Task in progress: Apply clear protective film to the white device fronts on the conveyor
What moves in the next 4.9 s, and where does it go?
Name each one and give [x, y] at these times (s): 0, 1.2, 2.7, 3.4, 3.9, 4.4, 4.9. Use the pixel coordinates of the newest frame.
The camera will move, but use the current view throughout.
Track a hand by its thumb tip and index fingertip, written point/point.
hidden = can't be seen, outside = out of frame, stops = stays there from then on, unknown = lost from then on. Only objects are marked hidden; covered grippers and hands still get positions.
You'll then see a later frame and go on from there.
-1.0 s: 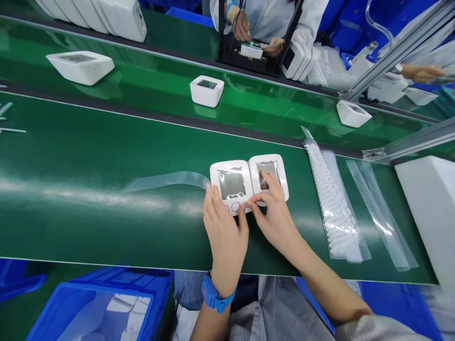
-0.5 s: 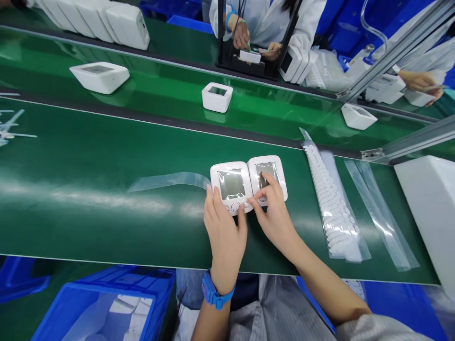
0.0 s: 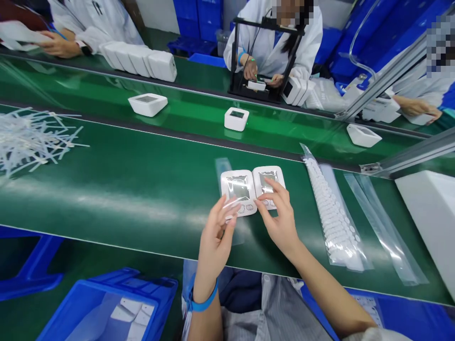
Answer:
white monitor with grey screen: [148, 104] [148, 104] [148, 104] [148, 104] [148, 104] [208, 116] [191, 194]
nearly empty clear backing strip: [227, 189] [195, 189] [208, 176] [208, 176] [195, 180] [169, 189] [114, 217]
left hand: [234, 216]/[227, 195] [222, 217]/[224, 192] [261, 199]/[236, 179] [260, 200]/[235, 182] [251, 204]/[227, 183] [208, 222]/[192, 203] [151, 243]/[126, 230]
right hand: [257, 203]/[257, 203] [283, 211]/[283, 216] [269, 199]/[268, 202] [269, 198]/[268, 202] [258, 169]/[258, 173] [198, 115]/[223, 103] [215, 181]/[170, 180]

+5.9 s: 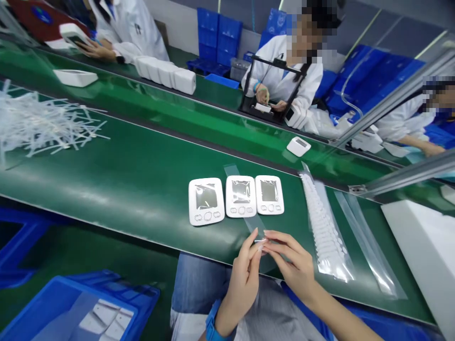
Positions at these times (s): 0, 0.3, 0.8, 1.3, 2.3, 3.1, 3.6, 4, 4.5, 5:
white monitor with grey screen: [269, 194] [269, 194] [269, 194] [269, 194] [269, 194] [269, 195] [271, 193] [278, 192] [281, 197] [255, 208]
white monitor with grey screen: [240, 196] [240, 196] [240, 196] [240, 196] [240, 196] [240, 196] [243, 198] [250, 200] [246, 210] [236, 219]
nearly empty clear backing strip: [245, 210] [252, 208] [262, 204] [256, 189] [257, 196] [226, 185] [226, 159] [237, 155] [241, 159] [236, 165]
left hand: [258, 250]/[258, 230] [264, 249]/[265, 230] [274, 247]/[281, 224] [262, 228]/[264, 207] [264, 229]/[263, 207] [232, 218]/[220, 199] [253, 172]/[239, 165] [248, 160]/[244, 155] [247, 169]/[244, 163] [245, 176]/[240, 170]
right hand: [271, 249]/[262, 248] [276, 245]/[270, 247] [287, 237]/[283, 239] [285, 207]/[285, 211] [281, 203]/[281, 209] [280, 196]/[278, 194] [271, 201]/[278, 186] [270, 205]/[277, 185] [268, 212]/[267, 193] [239, 231]/[228, 214]

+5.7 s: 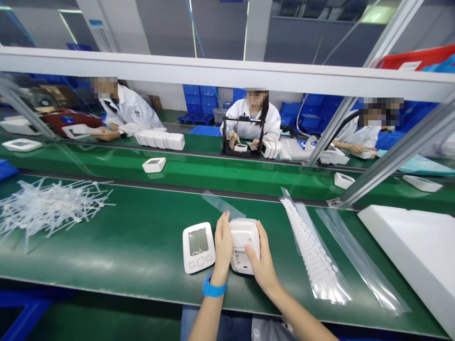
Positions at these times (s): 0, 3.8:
white monitor with grey screen: [235, 260] [242, 234]
nearly empty clear backing strip: [223, 206] [280, 272]
left hand: [226, 217]/[229, 211] [276, 309]/[291, 303]
right hand: [248, 244]/[257, 223] [283, 237]/[267, 233]

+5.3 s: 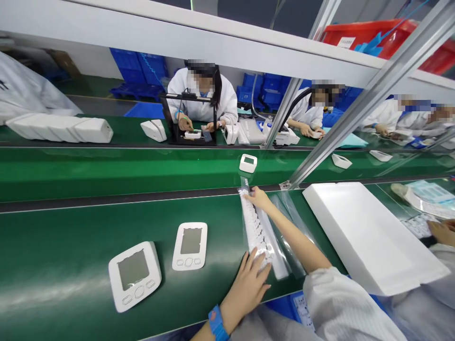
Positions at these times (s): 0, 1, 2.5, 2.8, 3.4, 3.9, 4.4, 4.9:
white monitor with grey screen: [190, 245] [190, 245] [185, 249] [192, 245] [193, 261] stops
clear strip with white oval stickers: [255, 225] [266, 242] [150, 319] [156, 296] [175, 299] [177, 295] [168, 301] [181, 284]
left hand: [267, 285]/[273, 265] [267, 272]/[259, 251] [146, 322]/[166, 301] [156, 295]/[165, 281] [177, 287]/[186, 281] [178, 290]/[188, 281] [165, 287]/[167, 272] [184, 277]/[180, 264]
right hand: [246, 195]/[251, 190] [270, 242]/[275, 227] [178, 250]/[181, 229] [181, 246]/[180, 225] [185, 278]/[174, 284] [180, 282]/[180, 284] [193, 280]/[195, 284] [197, 275]/[200, 278]

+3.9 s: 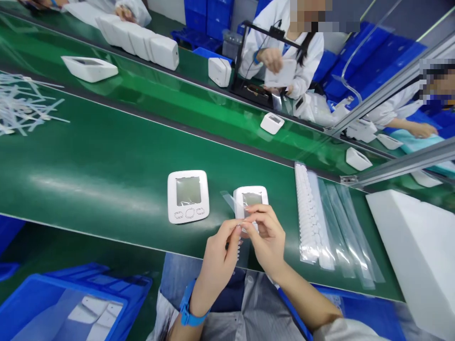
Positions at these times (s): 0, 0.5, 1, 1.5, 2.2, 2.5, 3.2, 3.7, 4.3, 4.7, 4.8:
clear strip with white oval stickers: [239, 232] [222, 234] [231, 225] [232, 226] [232, 226] [232, 226] [232, 227] [231, 226] [228, 233] [238, 250] [240, 253]
left hand: [240, 228]/[248, 225] [221, 219]/[223, 208] [234, 220]/[231, 207] [243, 226]/[233, 206] [241, 226]/[232, 206] [241, 226]/[232, 206] [242, 226]/[232, 206] [242, 225]/[232, 206] [232, 224]/[229, 206] [238, 233]/[237, 215] [240, 235]/[240, 216]
right hand: [245, 221]/[245, 223] [252, 226]/[253, 231] [248, 225]/[250, 229] [249, 225]/[251, 231] [253, 229]/[251, 229] [253, 228]/[250, 229] [254, 226]/[250, 227] [253, 227]/[250, 228] [250, 224]/[253, 226] [254, 227]/[250, 227] [250, 231]/[246, 230]

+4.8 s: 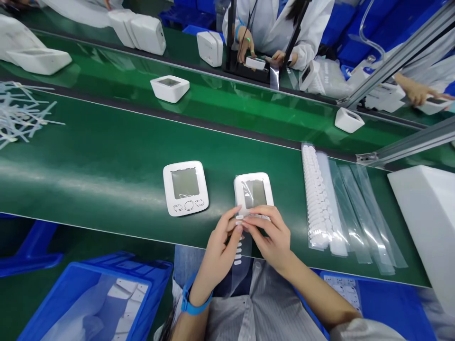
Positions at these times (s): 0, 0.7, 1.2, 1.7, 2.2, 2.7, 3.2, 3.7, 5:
clear strip with white oval stickers: [240, 244] [248, 275] [230, 256] [236, 241] [235, 238] [234, 238] [236, 240] [238, 240] [233, 191]
left hand: [240, 226]/[240, 206] [240, 278]/[241, 253] [222, 253]/[221, 233] [228, 228]/[227, 213] [227, 227]/[228, 212] [228, 226]/[229, 212] [227, 226]/[228, 212] [228, 235]/[231, 221] [257, 216]/[240, 195]
right hand: [250, 222]/[245, 221] [246, 260]/[242, 260] [259, 233]/[254, 221] [254, 232]/[250, 215] [253, 232]/[249, 215] [253, 231]/[247, 216] [253, 233]/[244, 220] [242, 230]/[233, 226] [272, 210]/[271, 214]

